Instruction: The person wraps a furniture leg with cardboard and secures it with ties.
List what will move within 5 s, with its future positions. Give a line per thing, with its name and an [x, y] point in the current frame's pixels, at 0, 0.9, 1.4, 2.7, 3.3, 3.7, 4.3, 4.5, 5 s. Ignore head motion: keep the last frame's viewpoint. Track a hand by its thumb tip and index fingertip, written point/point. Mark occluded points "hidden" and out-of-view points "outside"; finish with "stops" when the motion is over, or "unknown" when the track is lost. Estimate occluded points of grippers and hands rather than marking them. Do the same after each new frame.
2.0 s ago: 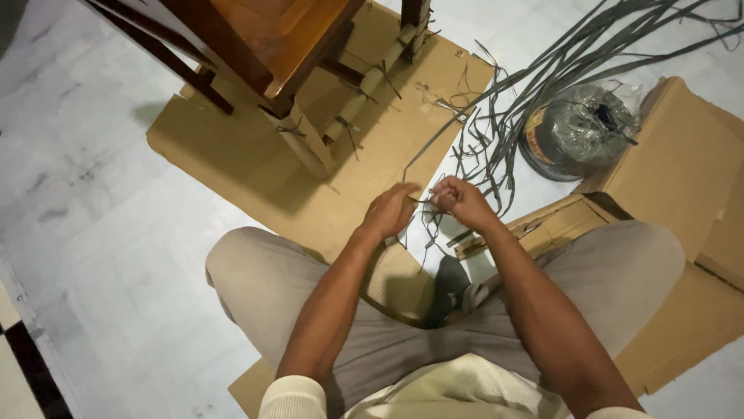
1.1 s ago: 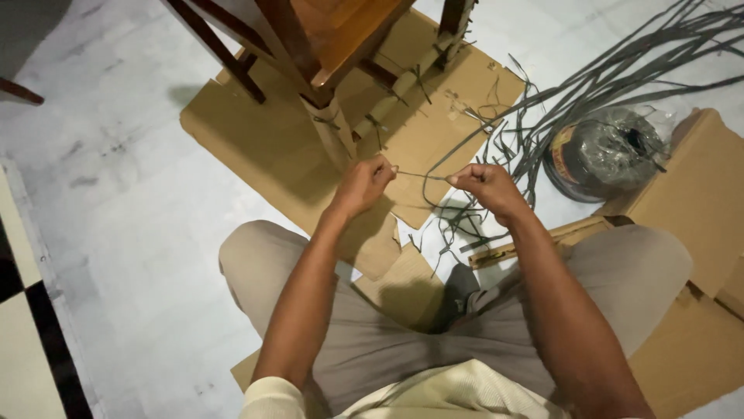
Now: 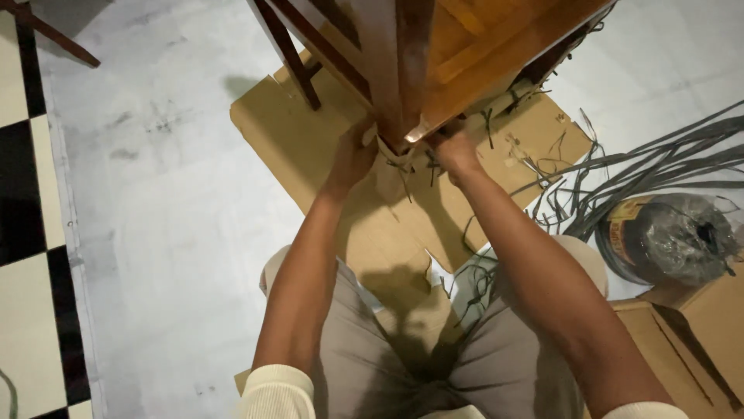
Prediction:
short dark plastic tie: hidden [410, 176] [408, 191] [410, 187] [406, 201] [401, 215] [402, 217] [401, 219] [382, 195]
left hand: [379, 134]/[379, 111] [381, 164]/[377, 164] [384, 181]/[384, 178] [407, 184]/[389, 176] [389, 188]/[392, 191] [395, 198]/[396, 198] [393, 195]/[395, 196] [389, 192]/[390, 190] [399, 200]/[392, 189]
right hand: [427, 131]/[426, 118] [425, 172]/[419, 172] [416, 193]/[412, 189] [426, 190]/[420, 190] [411, 213]/[408, 210] [406, 225]/[404, 220] [409, 234]/[411, 232] [406, 246]/[411, 245] [365, 221]/[370, 218]

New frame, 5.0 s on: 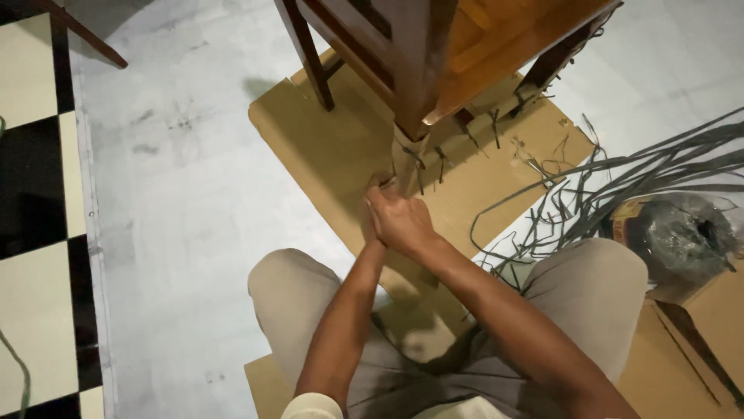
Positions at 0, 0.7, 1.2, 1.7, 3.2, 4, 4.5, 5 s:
short dark plastic tie: [387, 183] hidden hidden [403, 169] [409, 163] [425, 184] [421, 189] [421, 200]
left hand: [404, 189]/[397, 179] [410, 187]/[403, 173] [414, 188]/[407, 177] [405, 173]/[400, 164] [383, 163]/[385, 164] [396, 189]/[400, 179] [397, 194]/[403, 189] [410, 188]/[411, 189]
right hand: [372, 205]/[376, 202] [359, 154]/[358, 146] [357, 145]/[359, 134] [407, 193]/[410, 192] [442, 157]/[436, 157] [441, 191]/[437, 183] [437, 195]/[434, 190] [424, 205]/[425, 209]

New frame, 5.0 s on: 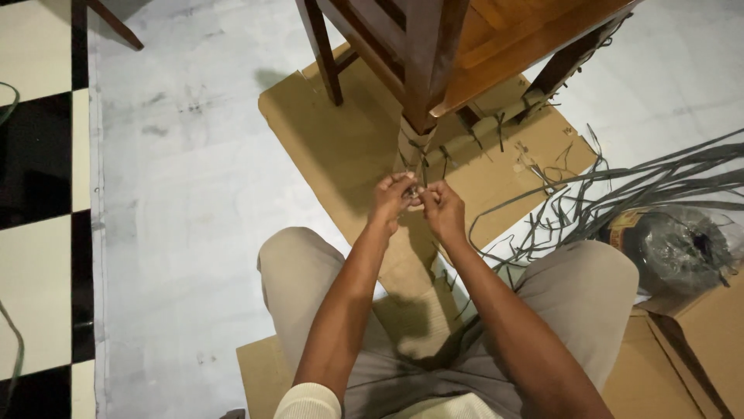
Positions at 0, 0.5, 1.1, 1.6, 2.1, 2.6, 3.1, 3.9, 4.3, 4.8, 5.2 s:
short dark plastic tie: [420, 186] [421, 181] [418, 177] [414, 172] [417, 169] [417, 169] [419, 170] [419, 164] stops
left hand: [410, 175]/[411, 176] [413, 179]/[413, 181] [410, 188]/[416, 182] [406, 173]/[401, 175] [392, 162]/[409, 164] [409, 167]/[408, 166] [412, 171]/[411, 169] [404, 164]/[402, 162] [404, 148]/[401, 152] [411, 169]/[412, 166] [417, 173]/[414, 162]
right hand: [422, 190]/[422, 195] [426, 188]/[428, 182] [419, 171]/[426, 175] [420, 175]/[421, 170] [422, 172]/[422, 166] [419, 169]/[426, 166] [421, 171]/[422, 167] [432, 168]/[436, 166] [431, 169]/[434, 166] stops

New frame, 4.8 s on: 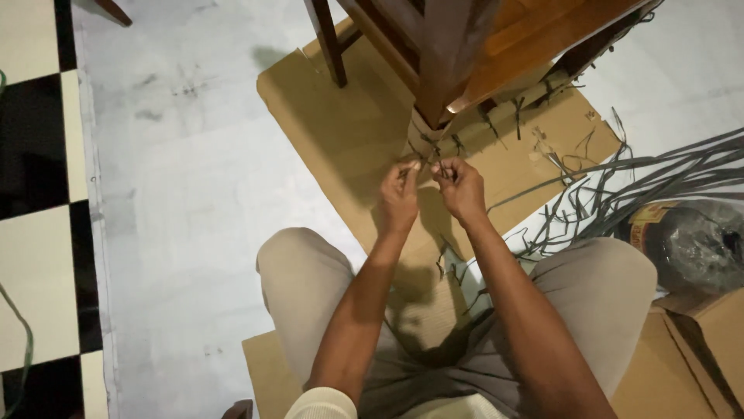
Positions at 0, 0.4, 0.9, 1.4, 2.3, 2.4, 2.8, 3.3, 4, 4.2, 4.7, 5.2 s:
left hand: [414, 171]/[416, 168] [420, 177]/[418, 166] [411, 176]/[411, 172] [414, 167]/[417, 163] [409, 160]/[410, 158] [410, 160]/[411, 157] [409, 159]/[410, 159] [409, 161]/[411, 157] [404, 155]/[400, 149] stops
right hand: [436, 173]/[437, 171] [435, 171]/[434, 171] [422, 171]/[420, 169] [422, 169]/[427, 165] [419, 165]/[423, 167] [420, 165]/[427, 163] [421, 163]/[424, 162] [420, 168]/[422, 161] [417, 165]/[420, 161] [418, 166]/[419, 163] [420, 164]/[423, 164] [416, 167]/[417, 160]

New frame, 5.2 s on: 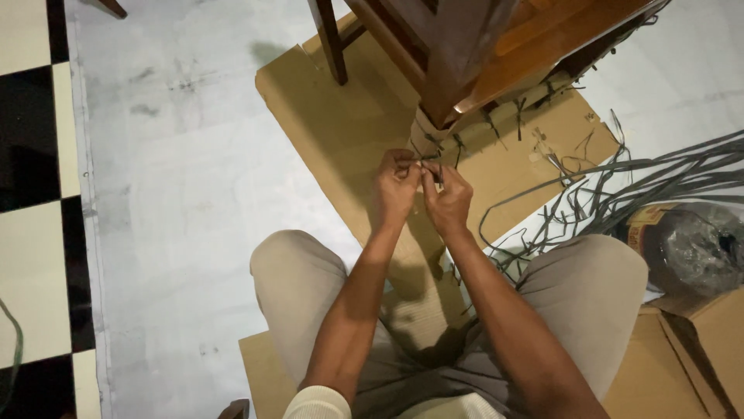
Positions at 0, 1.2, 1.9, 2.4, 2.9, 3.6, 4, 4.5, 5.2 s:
short dark plastic tie: hidden hidden hidden hidden hidden hidden [532, 262] [537, 257] [505, 240]
left hand: [415, 162]/[412, 154] [419, 166]/[420, 159] [411, 161]/[413, 155] [413, 160]/[413, 153] [420, 192]/[415, 184] [472, 265]/[470, 257] [480, 272]/[478, 263] [482, 275]/[478, 270] [496, 243]/[491, 247]
right hand: [426, 170]/[427, 162] [428, 170]/[429, 167] [428, 171]/[433, 169] [427, 178]/[430, 181] [435, 218]/[435, 219] [503, 272]/[505, 272] [522, 281]/[531, 275] [526, 271]/[533, 256] [514, 265]/[509, 252]

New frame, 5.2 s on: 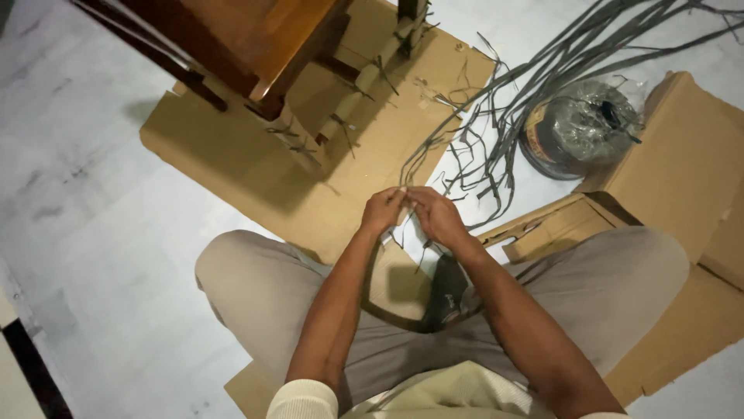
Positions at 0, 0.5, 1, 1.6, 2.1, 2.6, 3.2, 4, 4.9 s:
short dark plastic tie: [408, 184] [371, 177] [358, 179] [364, 158] [367, 164] [360, 160] [339, 125] [308, 148] [325, 164]
left hand: [404, 190]/[405, 196] [382, 187]/[384, 191] [373, 204]/[373, 203] [323, 165]/[293, 149] [320, 136]/[286, 123] [315, 124]/[283, 115] [314, 160]/[288, 142] [285, 156]/[279, 145] [306, 171]/[307, 172]
right hand: [417, 202]/[410, 193] [391, 218]/[392, 211] [368, 188]/[367, 183] [373, 169]/[373, 170] [378, 178]/[378, 179] [370, 174]/[369, 177] [344, 126]/[343, 128] [325, 131]/[319, 125] [341, 153]/[339, 152]

